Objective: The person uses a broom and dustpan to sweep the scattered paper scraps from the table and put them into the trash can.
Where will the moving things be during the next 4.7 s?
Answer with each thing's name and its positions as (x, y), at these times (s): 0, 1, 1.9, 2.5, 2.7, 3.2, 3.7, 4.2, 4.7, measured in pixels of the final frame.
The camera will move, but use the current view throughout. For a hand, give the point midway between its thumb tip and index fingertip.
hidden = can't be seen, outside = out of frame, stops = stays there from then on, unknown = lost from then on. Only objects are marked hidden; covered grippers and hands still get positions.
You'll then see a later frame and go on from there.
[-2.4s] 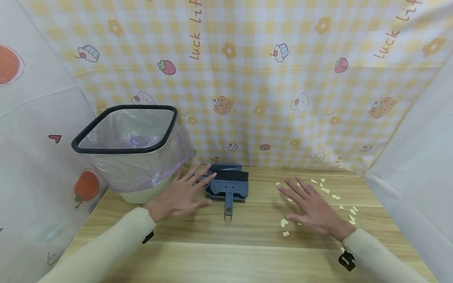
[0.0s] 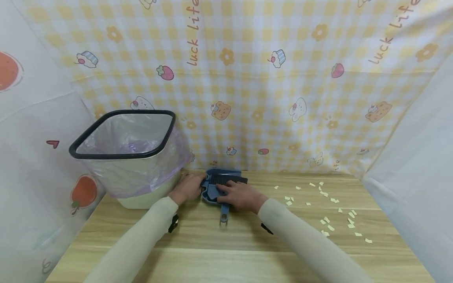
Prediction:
blue plastic dustpan: (222, 186) (233, 202) (243, 210) (243, 211) (242, 211) (243, 213) stops
blue hand brush with black bristles: (226, 192) (239, 207) (250, 212) (250, 212) (249, 213) (253, 206) (279, 192) (315, 190) (320, 193)
left hand: (202, 184) (213, 201) (223, 210) (223, 211) (222, 210) (222, 209) (221, 211) stops
right hand: (221, 203) (233, 220) (246, 227) (246, 227) (245, 227) (259, 219) (280, 199) (316, 188) (322, 189)

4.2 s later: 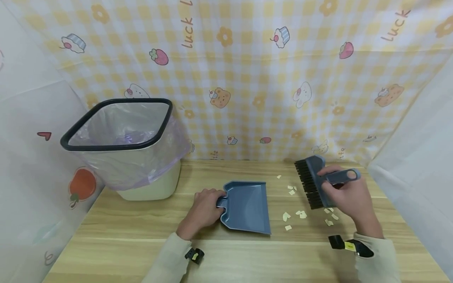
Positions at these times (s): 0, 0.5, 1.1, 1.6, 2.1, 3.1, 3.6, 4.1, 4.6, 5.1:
blue hand brush with black bristles: (320, 181) (326, 184) (325, 185) (326, 186) (338, 189) (307, 182) (297, 186) (290, 194) (299, 194) (304, 201)
right hand: (321, 179) (327, 180) (327, 180) (328, 180) (337, 181) (309, 186) (300, 192) (292, 201) (297, 194) (295, 194)

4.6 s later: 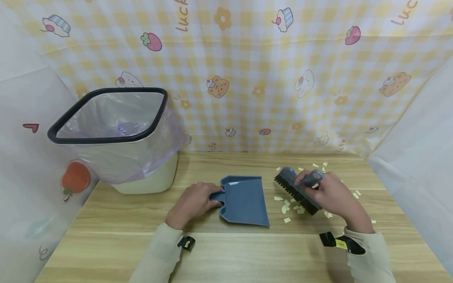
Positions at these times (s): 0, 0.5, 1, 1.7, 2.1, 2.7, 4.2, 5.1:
blue hand brush with black bristles: (300, 189) (305, 195) (297, 194) (288, 202) (288, 199) (302, 191) (301, 197) (297, 190)
bunch of pale yellow paper scraps: (291, 208) (291, 208) (284, 205) (277, 204) (277, 203) stops
right hand: (297, 188) (296, 188) (294, 180) (288, 187) (291, 182) (305, 175) (298, 184) (292, 184)

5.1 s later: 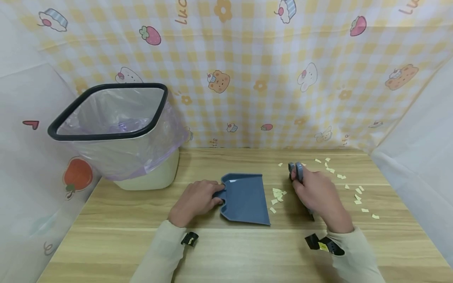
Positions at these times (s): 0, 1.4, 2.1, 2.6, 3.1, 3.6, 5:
blue plastic dustpan: (243, 198) (243, 198) (243, 197) (242, 198) (243, 197) (244, 197) (237, 184)
blue hand brush with black bristles: (299, 186) (268, 193) (264, 189) (280, 183) (292, 186) (292, 189) (291, 190)
bunch of pale yellow paper scraps: (277, 197) (258, 198) (243, 211) (243, 211) (243, 211) (243, 211) (240, 196)
left hand: (221, 195) (221, 195) (220, 195) (220, 195) (220, 195) (221, 194) (213, 184)
right hand: (294, 180) (263, 184) (263, 182) (280, 174) (292, 174) (290, 176) (288, 177)

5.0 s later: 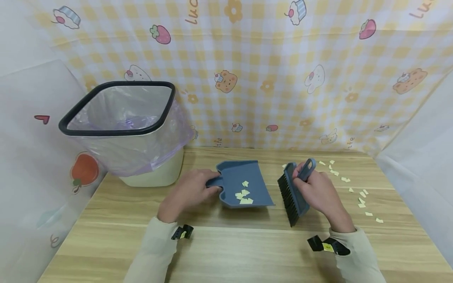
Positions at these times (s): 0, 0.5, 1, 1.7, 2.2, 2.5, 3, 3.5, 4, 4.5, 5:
blue plastic dustpan: (242, 184) (241, 179) (235, 174) (236, 170) (235, 168) (234, 161) (229, 150) (212, 130) (178, 109) (146, 93) (114, 90)
bunch of pale yellow paper scraps: (244, 196) (244, 192) (239, 187) (241, 182) (241, 181) (240, 175) (237, 162) (220, 140) (185, 116) (154, 100) (122, 97)
left hand: (218, 183) (215, 179) (207, 177) (208, 176) (206, 174) (204, 167) (199, 153) (177, 133) (140, 114) (108, 100) (69, 97)

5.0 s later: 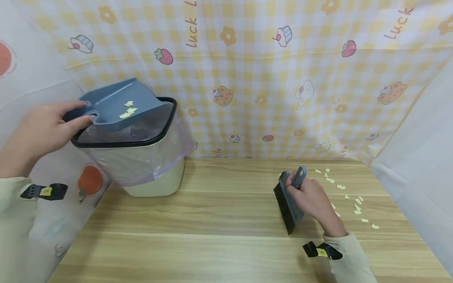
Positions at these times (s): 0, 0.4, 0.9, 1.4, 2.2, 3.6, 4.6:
blue plastic dustpan: (122, 105) (105, 103) (108, 106) (114, 106) (109, 103) (135, 114) (170, 130)
bunch of pale yellow paper scraps: (129, 111) (116, 111) (119, 121) (129, 131) hidden hidden hidden
left hand: (82, 111) (66, 114) (68, 114) (81, 109) (73, 108) (95, 128) (133, 143)

